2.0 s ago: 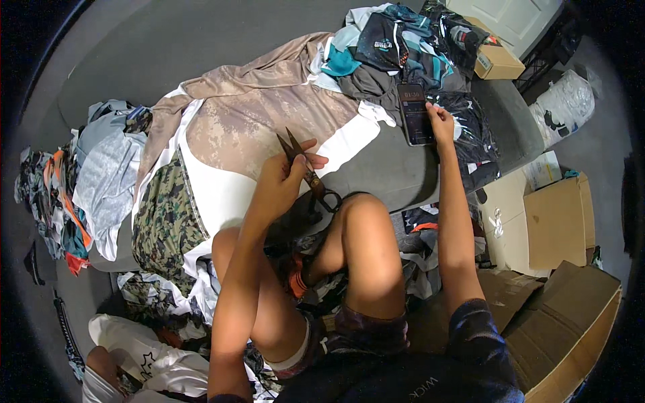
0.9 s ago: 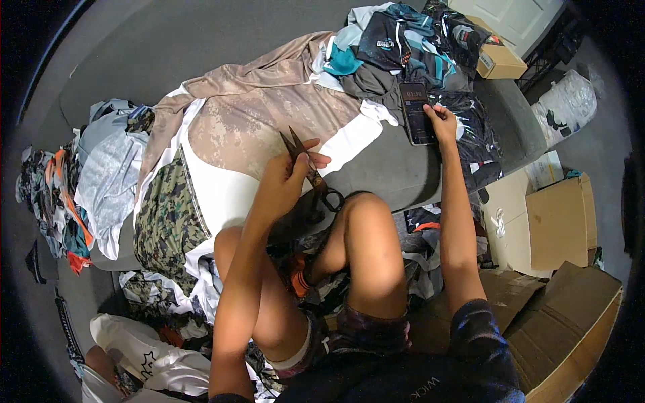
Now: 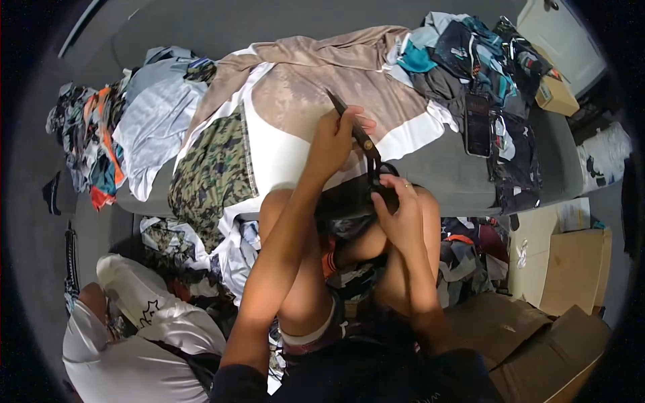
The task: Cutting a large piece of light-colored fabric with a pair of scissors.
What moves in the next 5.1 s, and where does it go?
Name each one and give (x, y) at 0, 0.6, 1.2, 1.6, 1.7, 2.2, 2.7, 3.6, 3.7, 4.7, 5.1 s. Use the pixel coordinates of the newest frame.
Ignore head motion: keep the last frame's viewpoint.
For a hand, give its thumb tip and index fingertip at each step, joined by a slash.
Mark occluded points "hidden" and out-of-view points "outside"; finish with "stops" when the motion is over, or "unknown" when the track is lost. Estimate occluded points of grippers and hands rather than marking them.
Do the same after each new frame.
large black-handled scissors: (365, 142) (356, 194) (380, 230) (378, 233) (378, 233) (374, 211) stops
large beige, white and camouflage fabric: (297, 106) (297, 106) (297, 106) (299, 104) (299, 103) (300, 98) (299, 99) (296, 106) (297, 106) (312, 107) (309, 107)
left hand: (356, 112)/(367, 116) (354, 136)/(356, 151) (327, 164)/(316, 129) (318, 166)/(320, 131) (321, 170)/(328, 140) (333, 174)/(349, 151) (319, 181)/(346, 150) (315, 178)/(346, 146) (315, 178)/(346, 146) (319, 183)/(351, 144) (318, 182)/(350, 143)
right hand: (387, 193)/(387, 179) (351, 231)/(357, 229) (386, 261)/(389, 267) (384, 265)/(388, 271) (385, 264)/(390, 271) (389, 243)/(397, 250) (382, 242)/(393, 251) (379, 240)/(398, 247) (380, 240)/(400, 247) (386, 235)/(398, 246) (387, 235)/(400, 246)

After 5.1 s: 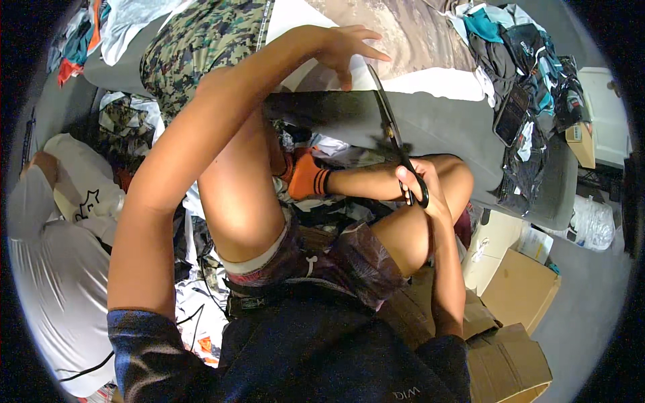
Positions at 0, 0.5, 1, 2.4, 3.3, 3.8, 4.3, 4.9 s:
large beige, white and camouflage fabric: (343, 12) (351, 12) (351, 17) (351, 20) (354, 19) stops
left hand: (333, 83)/(388, 58) (350, 76)/(390, 51) (347, 80)/(377, 56) (344, 79)/(380, 55) stops
right hand: (398, 169)/(404, 186) (393, 174)/(405, 192) (395, 177)/(411, 195) (397, 184)/(407, 199) (395, 164)/(406, 183) (393, 164)/(409, 184) (395, 166)/(410, 186) (398, 171)/(411, 189)

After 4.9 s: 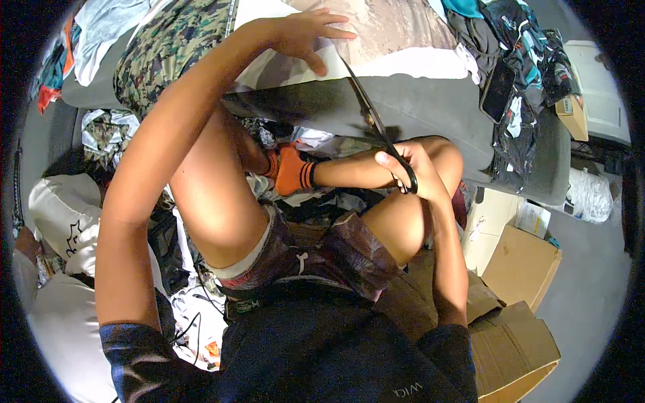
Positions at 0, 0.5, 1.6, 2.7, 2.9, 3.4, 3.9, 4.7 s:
large black-handled scissors: (373, 119) (366, 107) (365, 102) (372, 112) (365, 97) (359, 87) stops
left hand: (315, 70)/(354, 33) (320, 64)/(350, 26) (319, 67)/(348, 29) (321, 67)/(347, 16) (320, 69)/(340, 13) (319, 69)/(334, 11) stops
right hand: (381, 158)/(397, 176) (380, 147)/(389, 168) (371, 138)/(389, 160) (382, 149)/(393, 170) (376, 136)/(391, 156) (370, 123)/(389, 145) (372, 120)/(391, 144) (374, 123)/(394, 146)

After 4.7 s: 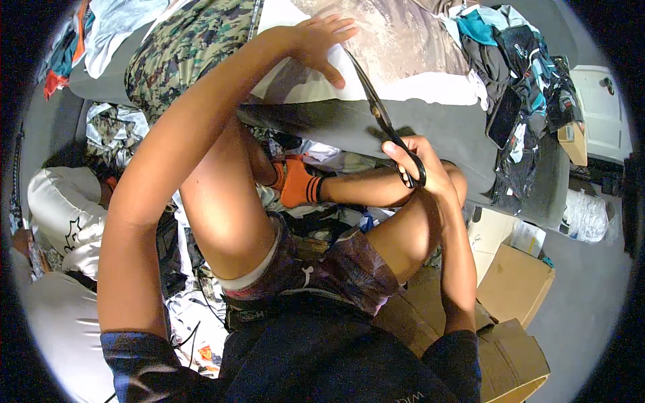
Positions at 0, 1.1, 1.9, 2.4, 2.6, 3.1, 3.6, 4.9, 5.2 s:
large black-handled scissors: (378, 110) (373, 97) (373, 96) (374, 96) (372, 96) (374, 98) (376, 98) hidden (384, 101)
left hand: (335, 87)/(353, 28) (331, 87)/(339, 18) (338, 72)/(334, 17) (334, 70)/(336, 16) unknown
right hand: (387, 146)/(404, 169) (386, 130)/(400, 156) (385, 129)/(397, 152) (389, 127)/(403, 156) (384, 128)/(401, 155) (386, 129)/(403, 156) (388, 129)/(408, 154) unknown

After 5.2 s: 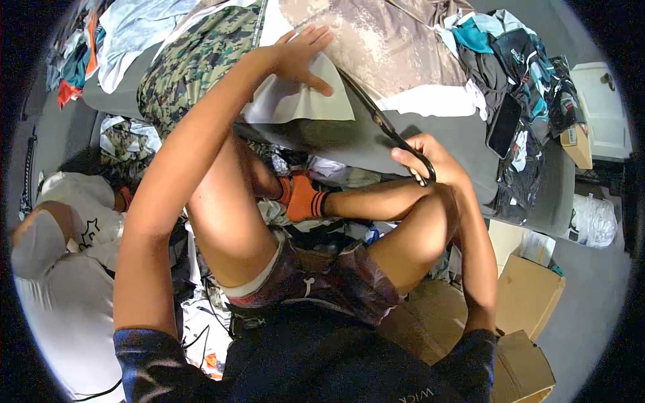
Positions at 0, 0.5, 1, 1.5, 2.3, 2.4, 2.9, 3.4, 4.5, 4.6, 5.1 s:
large black-handled scissors: (380, 118) (373, 105) (369, 103) (374, 107) (381, 114) (383, 113) (367, 91) (365, 92) (366, 93) (366, 92) (385, 102)
right hand: (396, 152)/(417, 170) (389, 138)/(412, 157) (384, 135)/(409, 155) unknown

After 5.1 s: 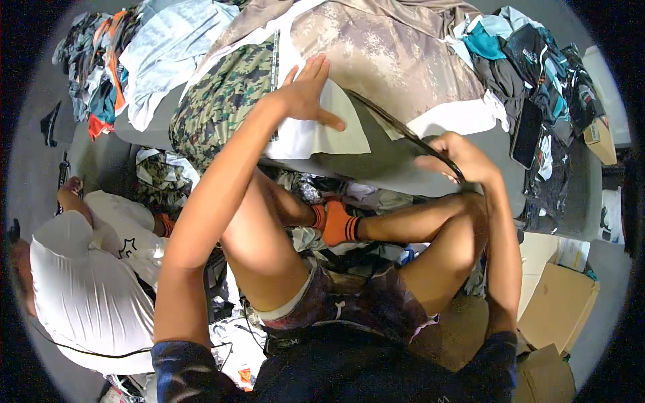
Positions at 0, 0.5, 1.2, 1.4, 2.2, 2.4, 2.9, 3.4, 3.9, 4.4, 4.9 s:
large black-handled scissors: (403, 129) (476, 111) (472, 126) (473, 128) (423, 147) (380, 177) (404, 184) (396, 184) (379, 176) (376, 171) (380, 167)
large beige, white and camouflage fabric: hidden (339, 46) (346, 57) (348, 57) (345, 67) (333, 66) (333, 70) (334, 72) (348, 72) (343, 84) (348, 96)
right hand: (423, 163)/(446, 173) (478, 119)/(482, 119) (470, 142)/(470, 143) (475, 145)/(474, 145) (420, 174)/(433, 187) (392, 213)/(416, 220) (414, 221)/(437, 230) (409, 221)/(430, 225) (391, 208)/(412, 207) (389, 208)/(414, 214) (396, 210)/(417, 211)

